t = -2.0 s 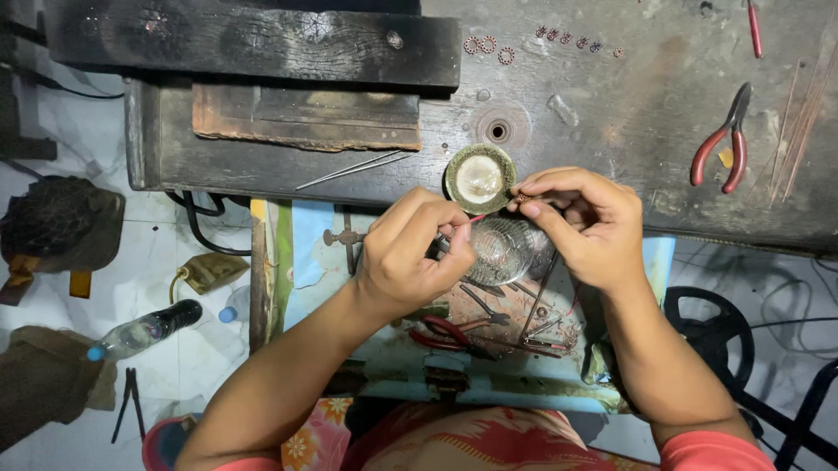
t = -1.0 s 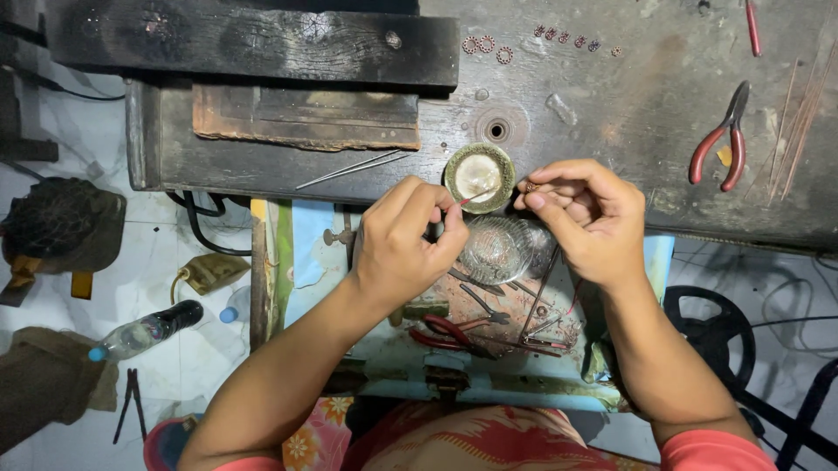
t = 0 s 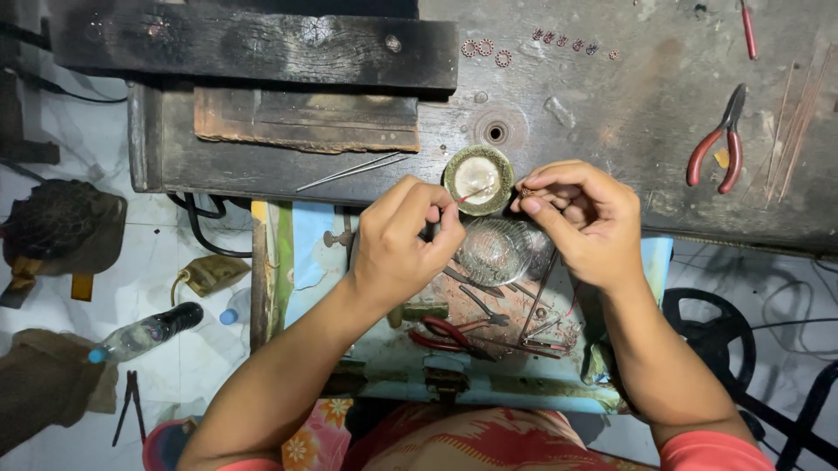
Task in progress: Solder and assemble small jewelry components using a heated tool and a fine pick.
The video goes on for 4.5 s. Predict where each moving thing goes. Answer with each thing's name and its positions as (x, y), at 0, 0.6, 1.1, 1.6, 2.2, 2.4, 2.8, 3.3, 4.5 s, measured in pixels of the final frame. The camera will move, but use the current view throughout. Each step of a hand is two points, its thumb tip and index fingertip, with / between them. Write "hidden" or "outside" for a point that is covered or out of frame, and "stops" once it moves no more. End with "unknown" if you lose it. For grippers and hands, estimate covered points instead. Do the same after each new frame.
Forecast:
fine red-handled pick: (465, 198) (469, 203) (480, 214) (483, 214) (482, 219) (482, 219) (461, 202) (468, 205) (483, 216)
left hand: (449, 204)/(446, 210) (452, 206)/(448, 217) (462, 217)/(460, 227) (469, 217)/(463, 227) (469, 221)/(467, 228) (469, 221)/(469, 229) (446, 205)/(443, 212) (452, 208)/(446, 217) (470, 219)/(465, 226)

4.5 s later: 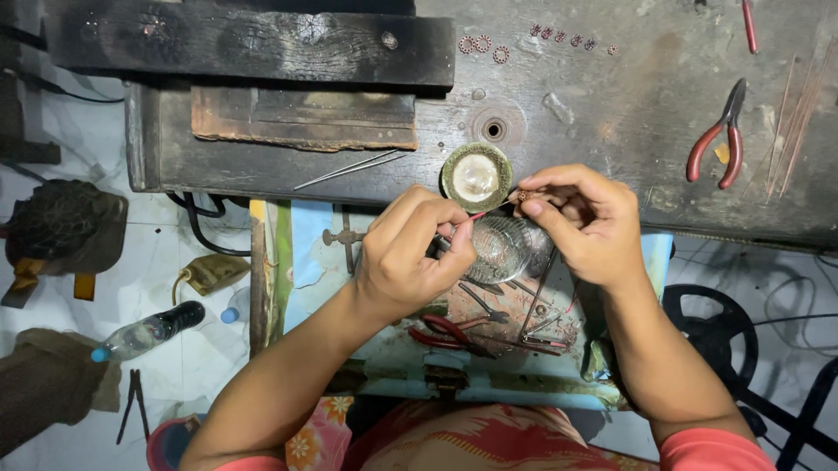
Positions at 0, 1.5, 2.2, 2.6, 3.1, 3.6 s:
fine red-handled pick: (481, 213) (464, 202) (476, 208) (478, 210) (477, 213) (462, 195)
left hand: (467, 216)/(462, 223) (448, 206)/(443, 214) (458, 213)/(455, 218) (462, 215)/(459, 218) (461, 216)/(458, 221) (447, 208)/(447, 210)

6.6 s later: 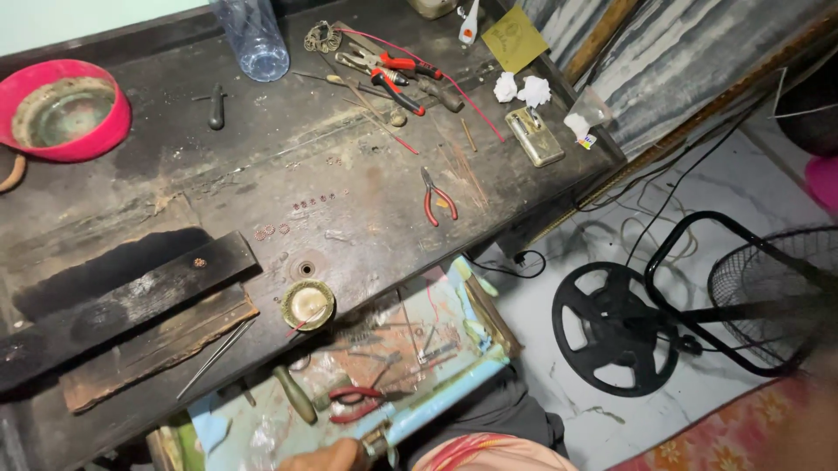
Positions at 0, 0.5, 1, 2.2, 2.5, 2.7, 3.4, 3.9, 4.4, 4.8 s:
metal gas torch: hidden hidden hidden hidden outside outside (280, 338) (307, 309) (304, 344) (295, 341)
red lighter: hidden (234, 424) (234, 424) (234, 424) (234, 424) (234, 424) hidden hidden (245, 336) (256, 343)
right hand: outside (500, 327)/(494, 341) (475, 305)/(472, 296) (361, 399)/(349, 379) (356, 386)/(344, 372) (359, 384)/(347, 371) (320, 415)/(289, 413) (345, 385)/(323, 369) (352, 422)/(333, 359) (339, 422)/(325, 355)

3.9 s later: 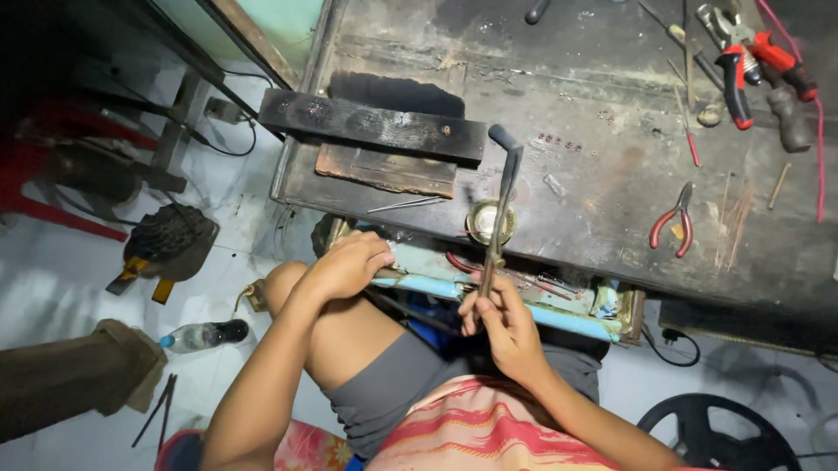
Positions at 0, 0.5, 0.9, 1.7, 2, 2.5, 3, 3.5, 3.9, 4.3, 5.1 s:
metal gas torch: (499, 225) (478, 248) (475, 241) (401, 207) (425, 215) (427, 202) (404, 189) (404, 197) (399, 191) (407, 188) (410, 197)
left hand: (391, 256)/(391, 262) (441, 177)/(449, 216) (438, 197)/(453, 226) (395, 262)/(390, 229) (409, 276)/(406, 246) (409, 263)/(409, 234) (388, 254)/(389, 223) (386, 258)/(387, 227) (383, 255)/(383, 222) (390, 251)/(389, 219) (391, 257)/(392, 224)
right hand: (481, 302)/(475, 277) (464, 329)/(489, 277) (459, 322)/(487, 269) (390, 362)/(402, 297) (378, 394)/(363, 364) (383, 397)/(366, 335) (486, 328)/(483, 276) (556, 278)/(552, 262) (556, 277)/(552, 264) (557, 275)/(551, 266) (502, 326)/(507, 314)

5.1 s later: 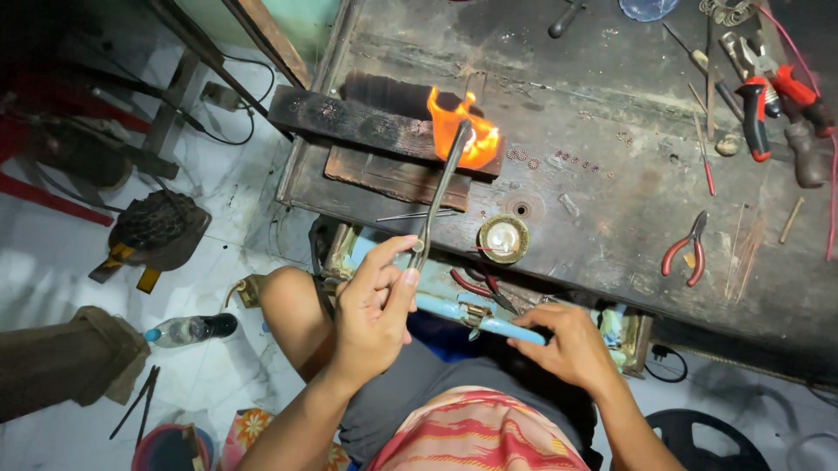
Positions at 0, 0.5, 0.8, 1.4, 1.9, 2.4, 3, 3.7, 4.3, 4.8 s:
left hand: (410, 275)/(412, 239) (402, 269)/(402, 233) (415, 272)/(424, 240) (413, 264)/(416, 231) (421, 270)/(426, 237) (419, 275)/(430, 242) (407, 275)/(415, 240) (403, 265)/(411, 230) (416, 271)/(425, 238) (402, 264)/(413, 232)
right hand: (510, 343)/(516, 331) (513, 366)/(512, 330) (576, 279)/(582, 280) (556, 290)/(569, 295) (486, 358)/(494, 342) (497, 326)/(528, 316) (567, 273)/(579, 290) stops

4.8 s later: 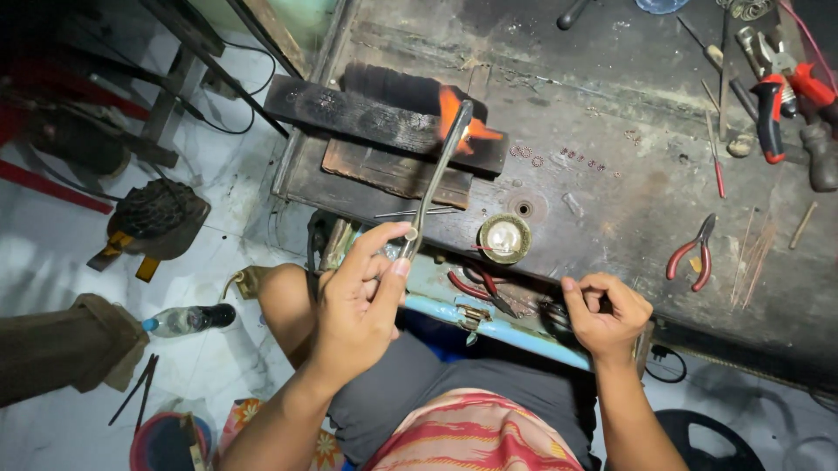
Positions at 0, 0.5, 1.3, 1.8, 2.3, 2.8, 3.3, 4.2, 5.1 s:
metal gas torch: (427, 201) (443, 212) (435, 213) (436, 199) (453, 204) stops
left hand: (397, 264)/(409, 230) (413, 277)/(422, 244) (407, 279)/(413, 245) (406, 263)/(418, 229) (423, 272)/(431, 236) (421, 274)/(428, 238) (422, 273)/(430, 241) (422, 276)/(428, 243) (418, 276)/(422, 240)

